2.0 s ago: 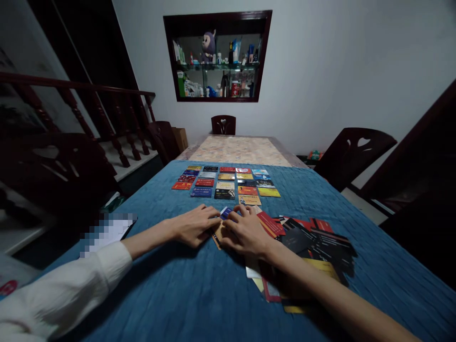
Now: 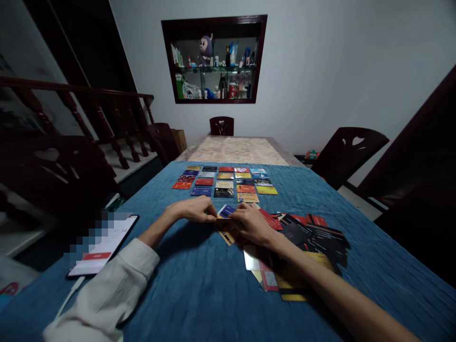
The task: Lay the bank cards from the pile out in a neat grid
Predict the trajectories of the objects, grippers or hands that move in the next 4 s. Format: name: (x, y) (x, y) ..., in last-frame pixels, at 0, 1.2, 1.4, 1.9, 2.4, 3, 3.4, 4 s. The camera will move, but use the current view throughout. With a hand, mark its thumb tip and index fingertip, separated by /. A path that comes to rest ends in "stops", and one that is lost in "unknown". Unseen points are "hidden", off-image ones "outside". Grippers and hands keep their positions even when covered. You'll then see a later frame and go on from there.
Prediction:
tan-orange bank card: (223, 221) (226, 208) (226, 208) (229, 207) (236, 203) (239, 201) (243, 194) (248, 191)
left hand: (213, 221)/(216, 225) (215, 207)/(220, 210) (215, 206)/(221, 209) (220, 205)/(224, 207) (222, 207)/(232, 194) (226, 205)/(233, 189) (230, 201)/(236, 185) (238, 196)/(242, 186)
right hand: (232, 223)/(229, 223) (237, 211)/(231, 203) (239, 210)/(233, 202) (240, 208)/(236, 200) (246, 204)/(241, 196) (247, 206)/(243, 193) (252, 199)/(247, 185) (258, 195)/(253, 185)

